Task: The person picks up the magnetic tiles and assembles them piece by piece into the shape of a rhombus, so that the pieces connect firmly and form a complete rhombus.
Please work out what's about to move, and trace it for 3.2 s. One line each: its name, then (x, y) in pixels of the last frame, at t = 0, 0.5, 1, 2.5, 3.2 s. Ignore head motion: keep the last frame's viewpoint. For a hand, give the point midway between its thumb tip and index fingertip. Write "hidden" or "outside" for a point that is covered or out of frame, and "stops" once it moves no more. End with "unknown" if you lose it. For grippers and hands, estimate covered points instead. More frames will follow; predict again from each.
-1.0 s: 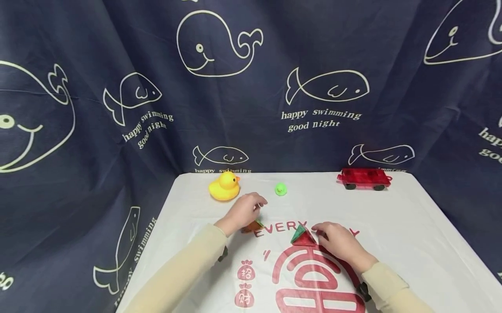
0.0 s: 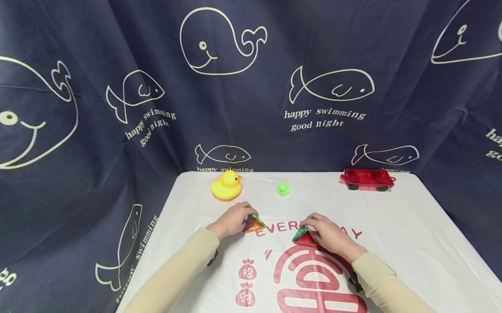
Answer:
purple, orange and green magnetic tile pyramid: (254, 223) (253, 223) (252, 224) (263, 225) (265, 224)
red and green magnetic tile pyramid: (304, 236) (304, 231) (306, 230) (284, 224) (280, 224)
left hand: (255, 219) (253, 220) (254, 223) (266, 224) (268, 223)
right hand: (311, 231) (318, 231) (318, 231) (291, 225) (286, 223)

